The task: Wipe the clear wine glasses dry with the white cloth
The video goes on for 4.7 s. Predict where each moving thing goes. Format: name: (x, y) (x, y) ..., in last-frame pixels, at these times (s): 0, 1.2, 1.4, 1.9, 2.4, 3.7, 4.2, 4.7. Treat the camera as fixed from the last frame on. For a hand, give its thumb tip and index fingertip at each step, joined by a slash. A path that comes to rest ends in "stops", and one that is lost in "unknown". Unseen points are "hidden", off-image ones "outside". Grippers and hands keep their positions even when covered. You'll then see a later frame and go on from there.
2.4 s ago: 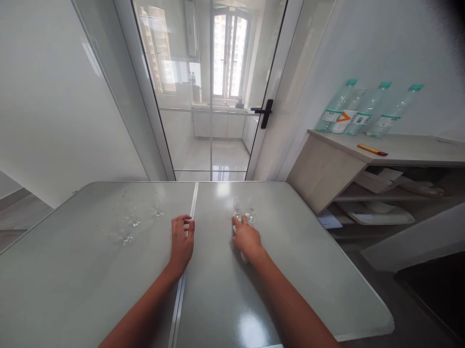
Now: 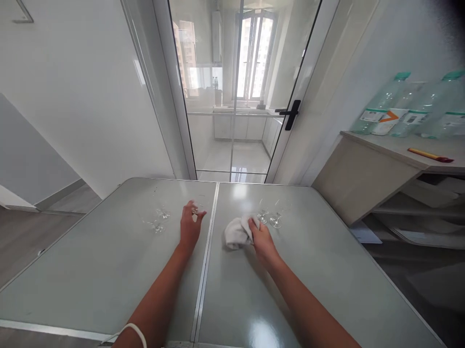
clear wine glass: (195, 206) (229, 237) (233, 236) (230, 238) (231, 243) (235, 234) (232, 244) (233, 235)
left hand: (204, 211)/(194, 201) (237, 246)/(231, 247) (235, 241)/(235, 229) (238, 243)/(230, 248) (241, 244)/(229, 252) (234, 241)/(234, 229) (236, 239)/(228, 250) (238, 245)/(237, 231)
right hand: (250, 217)/(245, 222) (241, 233)/(233, 226) (245, 216)/(238, 219) (239, 233)/(234, 233) (240, 224)/(235, 228) (243, 220)/(235, 215) (242, 231)/(235, 230) (242, 222)/(235, 221)

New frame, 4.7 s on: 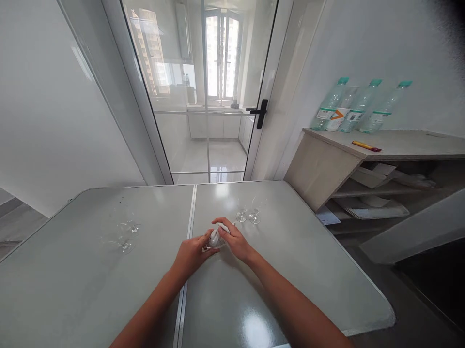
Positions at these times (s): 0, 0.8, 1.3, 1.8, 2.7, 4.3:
white cloth: (216, 236) (220, 228) (219, 235) (208, 220) (208, 235) (213, 237)
clear wine glass: (211, 241) (208, 231) (211, 233) (207, 235) (200, 238) (210, 260)
left hand: (217, 250)/(215, 236) (211, 235)/(214, 243) (217, 252)/(214, 251) unknown
right hand: (218, 227)/(212, 226) (232, 219)/(217, 214) (217, 235)/(210, 237) (204, 256)/(194, 239) (209, 234)/(204, 230) (210, 247)/(211, 244)

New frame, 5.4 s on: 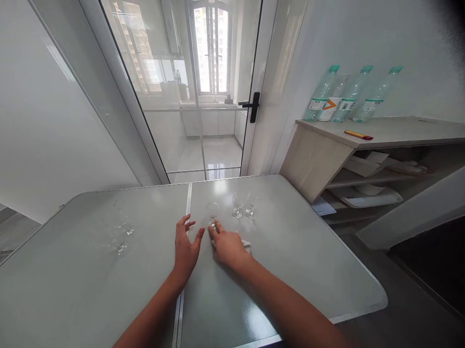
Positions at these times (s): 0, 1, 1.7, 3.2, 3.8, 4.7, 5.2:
white cloth: (244, 246) (212, 242) (206, 249) (211, 244) (207, 243) (213, 248) (211, 239)
clear wine glass: (214, 217) (222, 204) stops
clear wine glass: (118, 244) (118, 244) (103, 242) (197, 263) (201, 252) (203, 259) (207, 245)
left hand: (203, 228)/(192, 215) (166, 227)/(168, 226) (125, 230)/(88, 239) (207, 243)/(211, 249) (215, 249)/(211, 245) (210, 239)/(215, 257) (212, 249)/(214, 233)
right hand: (217, 247)/(210, 226) (213, 242)/(204, 236) (205, 233)/(204, 241) (211, 243)/(202, 236) (209, 232)/(203, 224) (212, 236)/(209, 237) (207, 229)/(208, 227)

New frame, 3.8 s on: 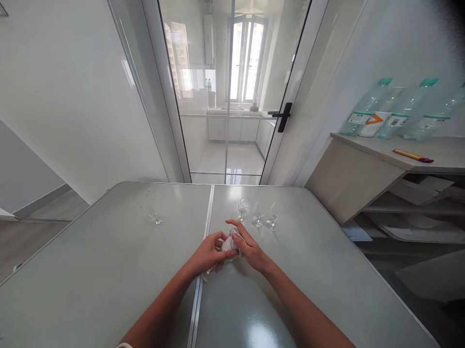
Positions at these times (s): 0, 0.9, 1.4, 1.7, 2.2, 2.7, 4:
white cloth: (230, 245) (237, 251) (234, 241) (240, 246) (239, 238) (255, 226) (243, 219)
clear wine glass: (222, 252) (224, 260) (228, 246) (224, 261) (230, 243) (237, 238) (235, 242)
left hand: (237, 252)/(232, 248) (233, 242)/(236, 260) (233, 251)/(235, 236) (232, 243)/(237, 262) (239, 250)/(238, 239) (235, 248)/(230, 254) (238, 243)/(235, 252)
right hand: (234, 234)/(228, 226) (237, 239)/(233, 239) (231, 231)/(231, 230) (238, 240)/(236, 240) (233, 241)/(238, 231) (243, 225)/(248, 221) (238, 242)/(231, 224)

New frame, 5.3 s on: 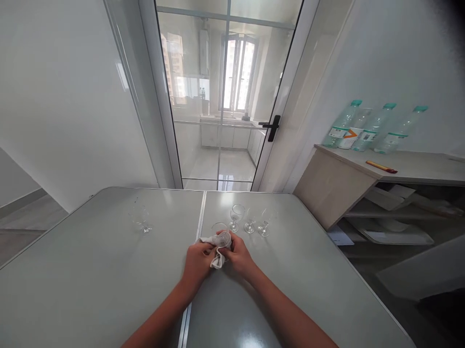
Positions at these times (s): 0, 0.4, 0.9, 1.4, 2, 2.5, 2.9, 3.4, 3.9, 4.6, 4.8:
white cloth: (218, 249) (222, 268) (214, 259) (222, 232) (223, 236) (228, 243) (227, 243) (219, 253) hidden hidden hidden
clear wine glass: (220, 240) (215, 240) (209, 238) (210, 242) (216, 247) (218, 248) (209, 243) (201, 234) (217, 236) (263, 239) (263, 239)
left hand: (218, 249)/(213, 259) (210, 239)/(216, 228) (211, 238)/(208, 225) (211, 251)/(202, 229) (215, 255)/(209, 236) (217, 255)/(211, 236) (211, 250)/(202, 231) (208, 235)/(194, 219) (220, 245)/(213, 225) (200, 235)/(202, 237) (172, 231)/(174, 233)
right hand: (218, 249)/(217, 236) (218, 252)/(216, 255) (216, 245)/(216, 248) (228, 232)/(224, 235) (223, 240)/(222, 236) (223, 240)/(227, 240) (224, 240)/(227, 244) (223, 271)/(210, 252) (224, 280)/(211, 251) (254, 261)/(252, 253) (238, 256)/(236, 260)

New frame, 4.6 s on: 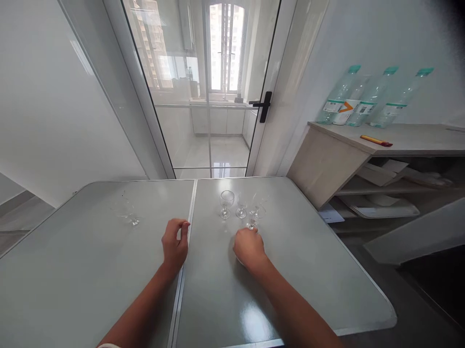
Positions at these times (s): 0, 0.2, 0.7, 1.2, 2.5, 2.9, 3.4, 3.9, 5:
white cloth: hidden hidden (208, 251) (204, 238) (222, 221) (205, 228) (212, 234) (210, 244) (209, 238)
clear wine glass: (131, 215) (131, 215) (131, 215) (135, 216) (202, 231) (196, 232) (195, 250) (202, 243) (202, 240)
left hand: (187, 225)/(190, 226) (156, 223)/(159, 225) (124, 215)/(101, 220) (147, 213)/(135, 206) (202, 240)/(199, 222) (199, 242)/(197, 221) (195, 241)/(195, 256) (208, 249)/(207, 231) (205, 246)/(204, 229)
right hand: (245, 244)/(243, 237) (228, 242)/(227, 245) (214, 249)/(203, 240) (211, 233)/(212, 241) (222, 223)/(223, 228) (206, 241)/(207, 210) (205, 259)/(192, 241) (213, 224)/(203, 222) (222, 217)/(205, 216)

